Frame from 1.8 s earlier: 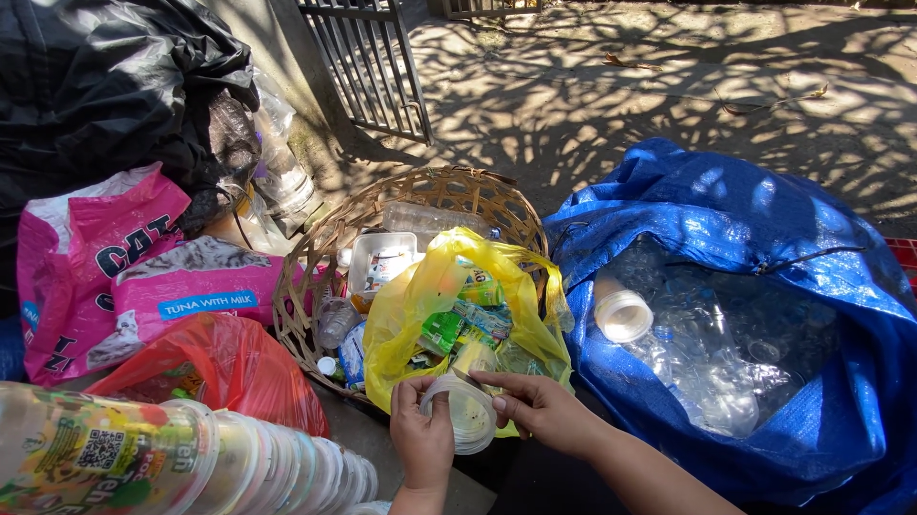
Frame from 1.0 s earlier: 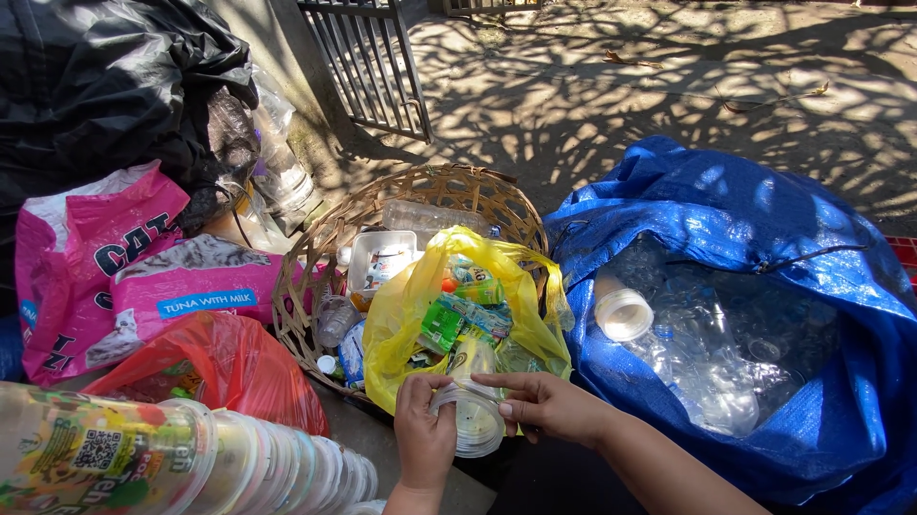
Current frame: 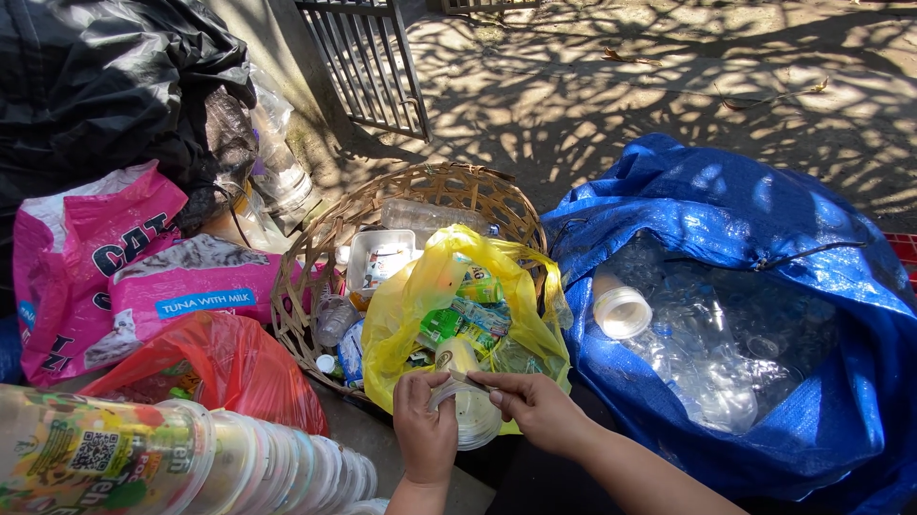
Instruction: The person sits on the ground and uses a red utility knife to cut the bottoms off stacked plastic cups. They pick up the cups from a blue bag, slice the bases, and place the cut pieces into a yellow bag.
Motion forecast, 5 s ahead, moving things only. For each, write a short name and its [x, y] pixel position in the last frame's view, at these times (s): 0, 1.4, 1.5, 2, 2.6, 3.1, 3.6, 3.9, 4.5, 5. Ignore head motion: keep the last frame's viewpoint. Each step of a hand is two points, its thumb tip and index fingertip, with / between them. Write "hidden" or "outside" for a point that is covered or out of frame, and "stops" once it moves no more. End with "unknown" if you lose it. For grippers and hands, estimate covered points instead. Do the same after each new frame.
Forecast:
red utility knife: [473, 383] [470, 377] [470, 377] [553, 412] [512, 355] [571, 386] [597, 418] [574, 457] [568, 468] [569, 469]
stack of clear plastic cups with a logo: [467, 403] [467, 401] [467, 401] [464, 402] [461, 386] [448, 378] [542, 431] [527, 472] outside outside
left hand: [451, 398]/[446, 379] [457, 393]/[447, 373] [451, 396]/[447, 377] [447, 398]/[443, 387] [440, 385]/[429, 385] [424, 397]/[420, 381] [461, 436]/[494, 426] [492, 478]/[534, 459] outside outside
right hand: [498, 400]/[471, 381] [493, 397]/[471, 377] [496, 397]/[472, 376] [492, 395]/[472, 381] [514, 364]/[498, 337] [533, 359]/[541, 349] [572, 356]/[567, 374] [543, 370]/[521, 393] [548, 412]/[534, 407] [548, 412]/[534, 409]

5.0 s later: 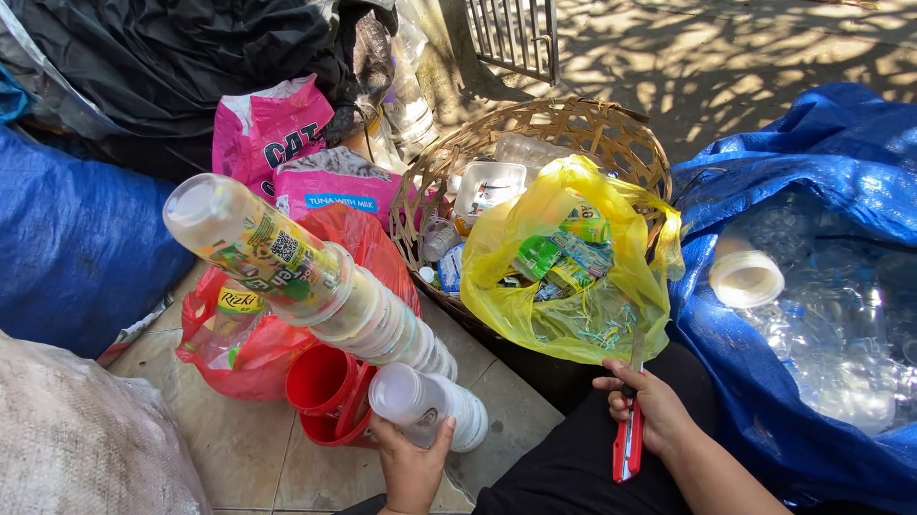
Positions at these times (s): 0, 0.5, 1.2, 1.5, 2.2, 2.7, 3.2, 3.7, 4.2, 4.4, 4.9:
red utility knife: [629, 422] [626, 424] [779, 424] [838, 439] [717, 350] [790, 362] [788, 422] [756, 435] stops
stack of clear plastic cups with a logo: [410, 402] [415, 402] [427, 393] hidden hidden hidden hidden hidden hidden hidden hidden
stack of whitish plastic cups: [744, 272] [744, 272] [744, 272] [744, 272] [716, 266] [734, 280] [720, 322] [709, 345] [720, 347] stops
left hand: [451, 426]/[384, 399] [457, 436]/[377, 414] [635, 336]/[662, 340] [631, 348]/[609, 318] [667, 372]/[687, 376] [678, 369]/[694, 372] [685, 363]/[686, 357] [683, 366]/[677, 355] [717, 403]/[677, 360] stops
right hand: [620, 365]/[605, 361] [615, 365]/[603, 357] [783, 360]/[767, 350] [839, 378]/[821, 371] [694, 309]/[693, 298] [779, 318]/[784, 311] [774, 381]/[778, 376] [730, 404]/[732, 401] [723, 405]/[724, 403] [726, 404]/[725, 403] [734, 401]/[735, 409]

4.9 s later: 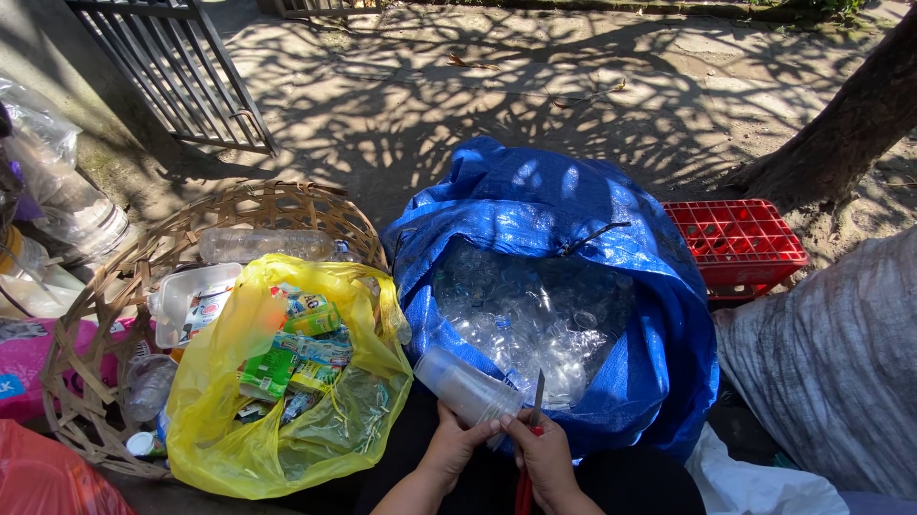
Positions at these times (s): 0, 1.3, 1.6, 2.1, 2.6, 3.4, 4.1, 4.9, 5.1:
red utility knife: [532, 441] [530, 439] [531, 438] [551, 463] [578, 447] [562, 467] [560, 442] stops
stack of whitish plastic cups: [470, 392] [468, 386] [471, 380] [517, 393] [545, 374] [440, 376] outside outside outside
clear plastic cup: hidden hidden hidden [459, 345] [458, 313] [466, 310] stops
left hand: [495, 425]/[460, 392] [491, 418]/[462, 385] [489, 414]/[466, 383] [489, 374]/[471, 364] [467, 342]/[442, 344] [432, 392]/[435, 366] outside outside outside
right hand: [508, 418]/[511, 423] [504, 421]/[509, 421] [502, 421]/[504, 423] [541, 410]/[544, 411] [585, 397]/[582, 401] [575, 390]/[535, 402] [560, 392]/[529, 401] stops

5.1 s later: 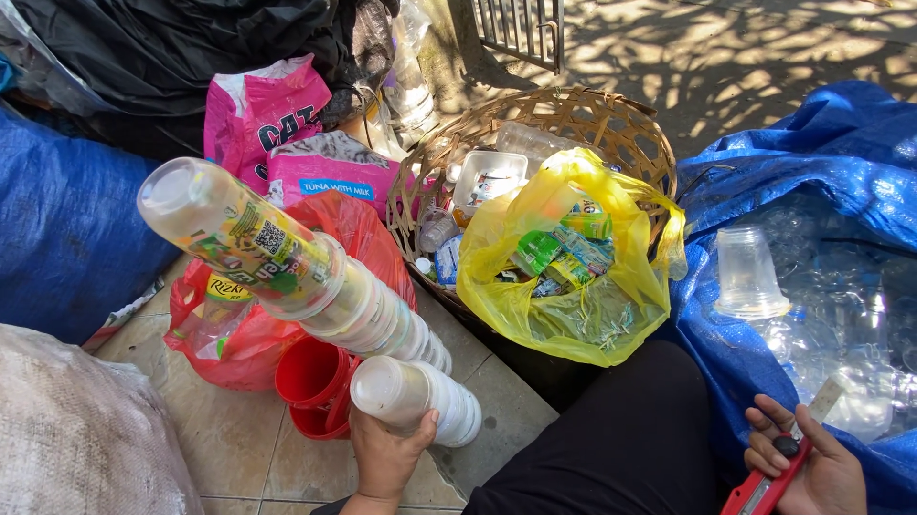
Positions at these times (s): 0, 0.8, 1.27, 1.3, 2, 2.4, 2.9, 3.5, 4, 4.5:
red utility knife: [779, 463] [760, 471] [767, 481] [769, 481] [775, 482] [779, 485] [775, 488] [790, 467] [803, 472] [805, 469]
clear plastic cup: [748, 272] [748, 272] [748, 272] [748, 272] [748, 272] [748, 272] [748, 272] [759, 283] [813, 357] [794, 373]
left hand: [436, 417]/[377, 373] [436, 426]/[368, 394] [634, 381]/[633, 358] [639, 376]/[640, 360] [688, 359]/[687, 349] [730, 388]/[730, 381] [698, 321]/[678, 294] [729, 309]/[696, 298] [756, 380]/[689, 342] [710, 343]/[699, 338]
right hand: [804, 405]/[760, 400] [797, 410]/[757, 401] [806, 423]/[767, 411] [809, 424]/[769, 413] [818, 431]/[776, 419] [825, 430]/[784, 417] [818, 433]/[777, 420] [792, 429]/[764, 417] [804, 426]/[802, 424] [776, 425]/[776, 422]

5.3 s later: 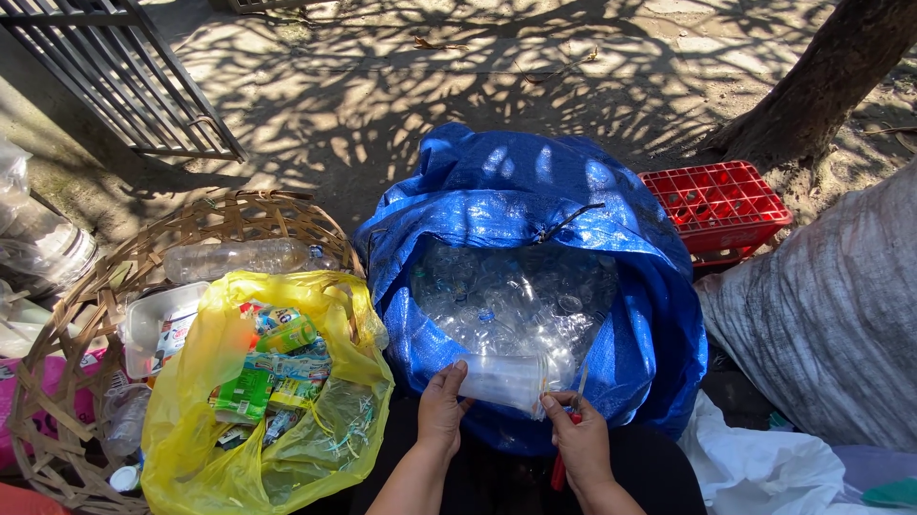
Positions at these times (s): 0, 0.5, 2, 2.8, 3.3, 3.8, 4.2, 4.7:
red utility knife: [569, 433] [587, 431] [560, 436] [510, 419] [519, 424] [516, 419] [525, 414] [528, 412]
clear plastic cup: [503, 382] [486, 372] [438, 308] stops
clear plastic cup: hidden [548, 379] [481, 428] [481, 402] [482, 401] [479, 400] [487, 399] [481, 419]
left hand: [457, 367]/[464, 366] [440, 359]/[450, 365] [499, 421]/[482, 379] [501, 423]/[468, 358] [505, 429]/[469, 360] [505, 426]/[465, 358] [514, 423]/[469, 356] [500, 411]/[472, 366]
right hand: [546, 401]/[545, 400] [569, 393]/[570, 395] [527, 417]/[525, 408] [512, 425]/[508, 392] [518, 422]/[513, 390] [517, 424]/[513, 389] [527, 415]/[520, 383] [526, 415]/[521, 377]

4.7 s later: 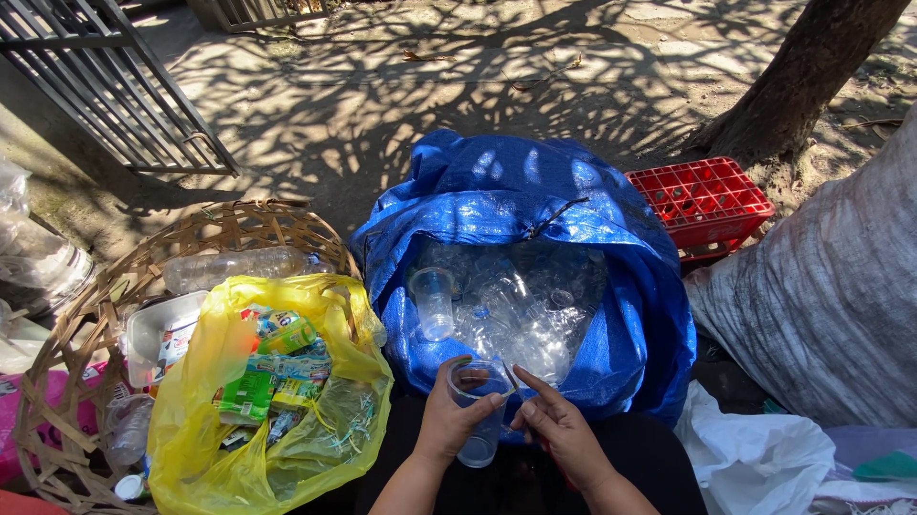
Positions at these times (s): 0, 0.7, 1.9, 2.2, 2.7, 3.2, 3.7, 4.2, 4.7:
clear plastic cup: [479, 409] [490, 425] [479, 388] [481, 389] [481, 389] [483, 388] [488, 411] [494, 435] [493, 436]
left hand: [497, 400]/[469, 359] [491, 392]/[481, 373] [505, 412]/[461, 349] [506, 413]/[464, 352] [506, 412]/[465, 353] [506, 413]/[468, 357] [507, 399]/[472, 363] [480, 377]/[491, 384] [505, 393]/[499, 392]

